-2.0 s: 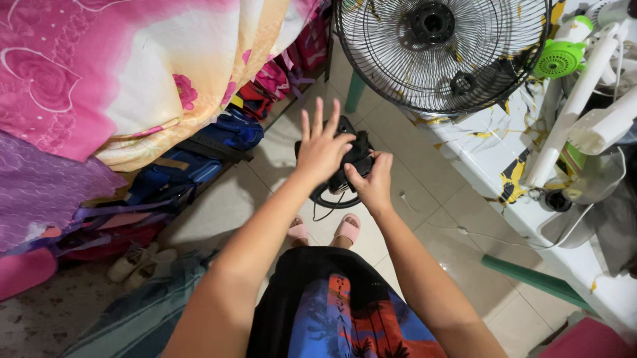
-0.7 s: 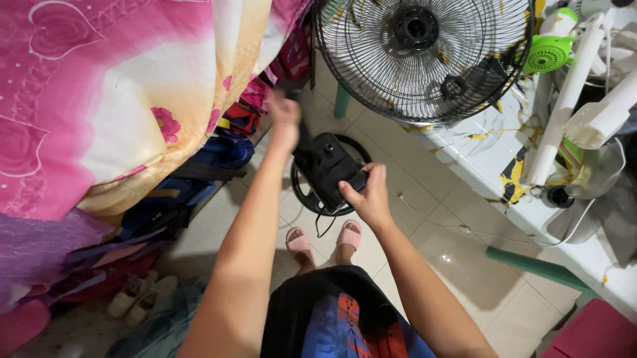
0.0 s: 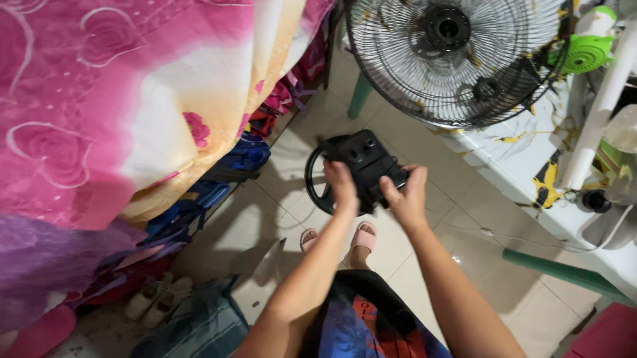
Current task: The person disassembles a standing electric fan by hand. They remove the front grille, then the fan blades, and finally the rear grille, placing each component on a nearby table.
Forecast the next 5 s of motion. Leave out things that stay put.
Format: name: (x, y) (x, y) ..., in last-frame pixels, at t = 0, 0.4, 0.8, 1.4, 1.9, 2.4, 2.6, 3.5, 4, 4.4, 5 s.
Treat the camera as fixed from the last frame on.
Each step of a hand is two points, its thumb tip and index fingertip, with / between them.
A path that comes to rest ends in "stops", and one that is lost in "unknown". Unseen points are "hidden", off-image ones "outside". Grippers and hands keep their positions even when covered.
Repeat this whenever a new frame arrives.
black fan stand with motor head: (362, 166) (368, 169) (374, 167) (392, 181) (375, 181) (329, 212) (318, 208) (347, 180) (354, 178) (360, 181) (384, 170)
black cleaning cloth: (330, 152) (339, 143) (363, 200) (376, 126) (394, 156) (323, 162) (331, 159) (377, 189) (369, 169) (366, 183) (428, 153)
left hand: (339, 162)/(326, 158) (335, 144)/(350, 139) (351, 178)/(367, 180) (369, 139)/(355, 135) (404, 195)/(395, 175) (357, 237)/(332, 225) (336, 233)/(313, 223) (349, 181)/(351, 179) (339, 178)/(341, 159) (356, 198)/(338, 174) (390, 199)/(362, 162)
right hand: (383, 179)/(405, 171) (391, 178)/(413, 171) (395, 171)/(417, 168) (417, 163)/(432, 142) (407, 171)/(394, 165) (327, 182)/(326, 165) (327, 170)/(322, 170) (387, 184)/(387, 182) (377, 159)/(381, 151) (359, 173)/(368, 175) (371, 165)/(381, 164)

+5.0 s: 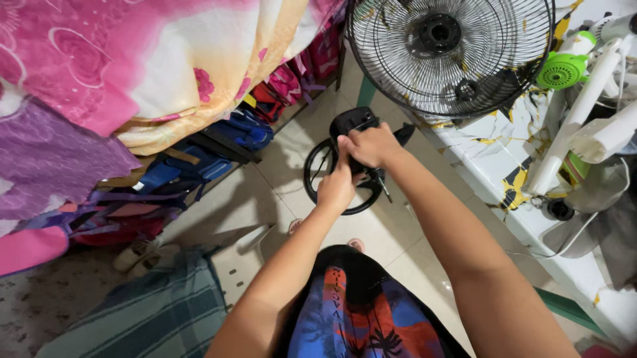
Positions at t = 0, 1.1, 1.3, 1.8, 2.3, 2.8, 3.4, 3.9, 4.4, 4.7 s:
black fan stand with motor head: (356, 147) (367, 149) (370, 149) (356, 150) (370, 146) (364, 153) (360, 153) (359, 164) (345, 154) (326, 156)
black cleaning cloth: (396, 135) (379, 137) (389, 136) (400, 146) (421, 152) (371, 118) (374, 156) (374, 131) (363, 153) (373, 176)
left hand: (360, 175)/(338, 137) (365, 171)/(362, 125) (365, 171)/(369, 126) (373, 151)/(367, 154) (386, 124)/(381, 111) (370, 126)/(364, 122) (380, 144)/(374, 138) (382, 134)/(371, 124) (363, 153)/(363, 133) (334, 173)/(335, 154)
right hand: (344, 139)/(356, 144) (378, 120)/(380, 128) (399, 122)/(397, 128) (416, 134)/(401, 132) (439, 142)/(430, 124) (369, 157)/(405, 134) (348, 169)/(393, 153) (367, 179)/(403, 144) (359, 165)/(370, 161) (376, 173)/(385, 166)

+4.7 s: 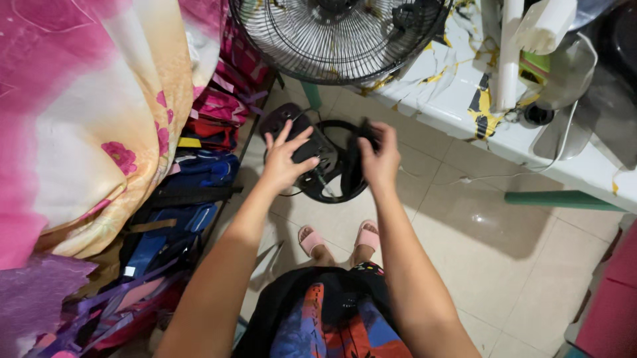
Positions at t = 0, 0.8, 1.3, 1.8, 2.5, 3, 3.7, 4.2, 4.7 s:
black fan stand with motor head: (304, 149) (264, 166) (285, 144) (301, 107) (316, 105) (319, 103) (320, 120) (301, 138) (310, 149)
black cleaning cloth: (360, 149) (319, 174) (322, 162) (326, 113) (318, 138) (329, 141) (306, 156) (327, 113) (340, 138)
left hand: (319, 164)/(312, 143) (265, 186)/(257, 166) (271, 133)/(268, 120) (297, 82)/(289, 78) (317, 75)/(303, 75) (326, 75)/(315, 63) (337, 87)/(307, 78) (316, 126)/(316, 98) (316, 131)/(307, 104)
right hand: (362, 145)/(368, 133) (329, 175)/(314, 163) (330, 159)/(325, 145) (328, 133)/(328, 107) (323, 134)/(337, 122) (340, 155)/(323, 146) (319, 173)/(298, 161) (323, 142)/(324, 122) (344, 154)/(338, 143)

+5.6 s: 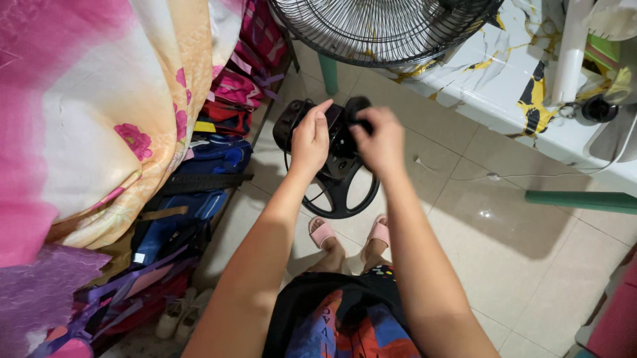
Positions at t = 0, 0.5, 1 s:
black cleaning cloth: (358, 113) (387, 144) (335, 160)
left hand: (318, 112)/(326, 102) (311, 106)/(319, 95) (306, 110)/(315, 100)
right hand: (355, 131)/(361, 119) (391, 132)/(394, 126) (324, 170)/(324, 153)

